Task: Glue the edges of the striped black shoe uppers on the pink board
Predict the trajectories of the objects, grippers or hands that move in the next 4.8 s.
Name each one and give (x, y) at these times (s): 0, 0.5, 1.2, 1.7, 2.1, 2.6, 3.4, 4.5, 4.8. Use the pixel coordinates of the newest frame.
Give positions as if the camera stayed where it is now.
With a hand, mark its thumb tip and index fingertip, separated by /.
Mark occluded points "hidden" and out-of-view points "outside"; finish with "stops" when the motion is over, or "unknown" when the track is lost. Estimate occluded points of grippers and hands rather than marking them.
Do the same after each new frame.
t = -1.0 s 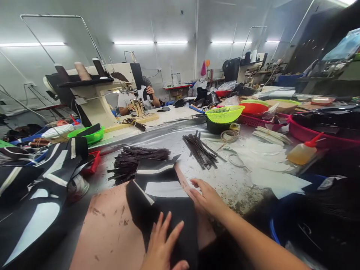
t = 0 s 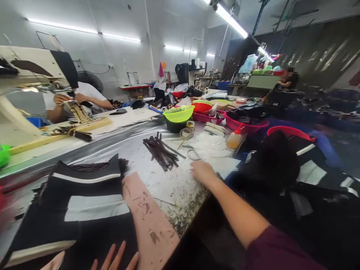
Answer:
black shoe upper with white stripes: (88, 221) (84, 207) stops
white half-round toe stiffener: hidden hidden (216, 160) (214, 176) (201, 192) (203, 200) (165, 177) (159, 178) (159, 178)
white half-round toe stiffener: hidden hidden (217, 161) (215, 178) (203, 193) (206, 203) (230, 169) (200, 192) (200, 192)
right hand: (192, 171)/(189, 168) (220, 162)/(221, 161) (221, 159)/(216, 159) (220, 171)/(211, 160) (207, 180)/(201, 174) (201, 205)/(204, 196) (233, 169)/(232, 165) (216, 147)/(213, 144) (219, 142)/(216, 142)

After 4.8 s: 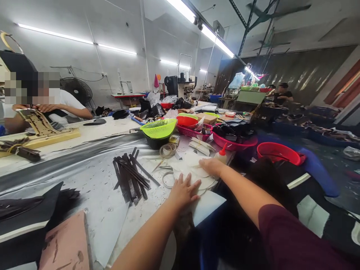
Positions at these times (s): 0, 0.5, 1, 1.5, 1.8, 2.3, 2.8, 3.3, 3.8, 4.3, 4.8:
white half-round toe stiffener: hidden (199, 137) (185, 183) outside outside (221, 228) (209, 215) (174, 223) (222, 227) (233, 224) (209, 230)
white half-round toe stiffener: hidden (199, 137) (178, 181) (149, 246) (137, 262) (102, 259) (163, 194) (163, 200) stops
white half-round toe stiffener: hidden (199, 137) (179, 181) (151, 248) (138, 264) (217, 212) (207, 206) (173, 213) (183, 235) (191, 201) hidden
left hand: (199, 199)/(199, 181) (199, 199)/(200, 182) (180, 197)/(174, 192) outside outside outside (159, 189)/(156, 183) (171, 255)/(169, 253) (173, 259)/(167, 261) (195, 202)/(192, 195) (204, 227)/(199, 228)
right hand: (204, 167)/(201, 166) (211, 133)/(209, 134) (180, 225)/(178, 214) outside outside (245, 246)/(241, 230) (223, 232)/(218, 214) (178, 249)/(176, 240) (248, 225)/(242, 224) (259, 221)/(250, 218) (215, 254)/(199, 249)

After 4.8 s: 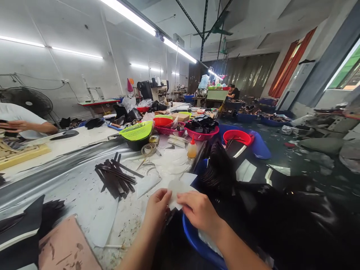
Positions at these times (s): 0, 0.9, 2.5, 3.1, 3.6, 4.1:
white half-round toe stiffener: (179, 193) (147, 197) outside outside outside outside
left hand: (174, 190)/(174, 195) (143, 203)/(144, 202) outside unknown
right hand: (184, 205)/(173, 206) (172, 176)/(172, 176) (167, 174)/(164, 173) outside outside outside

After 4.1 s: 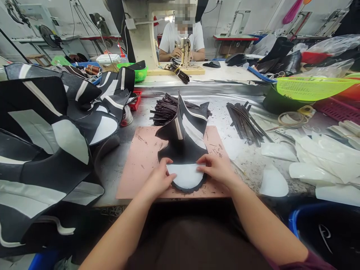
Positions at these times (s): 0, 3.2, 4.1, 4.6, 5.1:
black shoe upper with white stripes: (183, 143) (157, 158) (155, 157) stops
glue squeeze bottle with red nozzle: hidden (251, 141) (236, 127) (237, 130) (236, 132)
white half-round toe stiffener: (185, 175) (112, 163) stops
left hand: (174, 175)/(172, 165) (195, 178)/(202, 160) unknown
right hand: (198, 168)/(198, 165) (242, 141)/(248, 127) (232, 127)/(239, 120) (237, 127)/(242, 125) (237, 127)/(242, 128)

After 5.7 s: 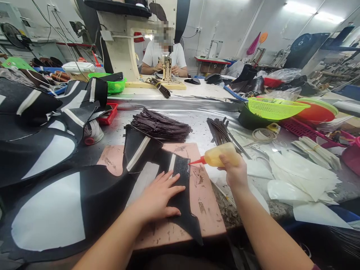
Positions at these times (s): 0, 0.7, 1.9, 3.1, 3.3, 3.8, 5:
black shoe upper with white stripes: (124, 191) (127, 190) (126, 189) (114, 199) (115, 206) (115, 197) (114, 204)
glue squeeze bottle with red nozzle: (220, 155) (221, 173) (241, 194) (258, 193) (258, 193) (222, 164) (172, 143)
white half-round toe stiffener: (49, 214) (49, 214) (49, 214) (110, 138) (138, 151) (121, 151) (121, 151)
left hand: (177, 214)/(184, 189) (178, 217)/(183, 190) (180, 212)/(180, 183) (162, 185)/(155, 174) (166, 204)/(160, 207) (153, 219)/(159, 169) (158, 219)/(157, 174)
right hand: (220, 154)/(225, 155) (224, 173)/(225, 171) (249, 192)/(243, 179) (274, 195)/(255, 182) (273, 194)/(255, 181) (232, 163)/(220, 159) (171, 142)/(178, 139)

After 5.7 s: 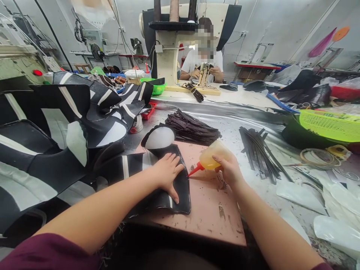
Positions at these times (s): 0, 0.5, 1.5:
glue squeeze bottle with red nozzle: (212, 157) (218, 165) (225, 191)
right hand: (212, 154)/(213, 151) (218, 166)/(221, 163) (227, 193)/(232, 185)

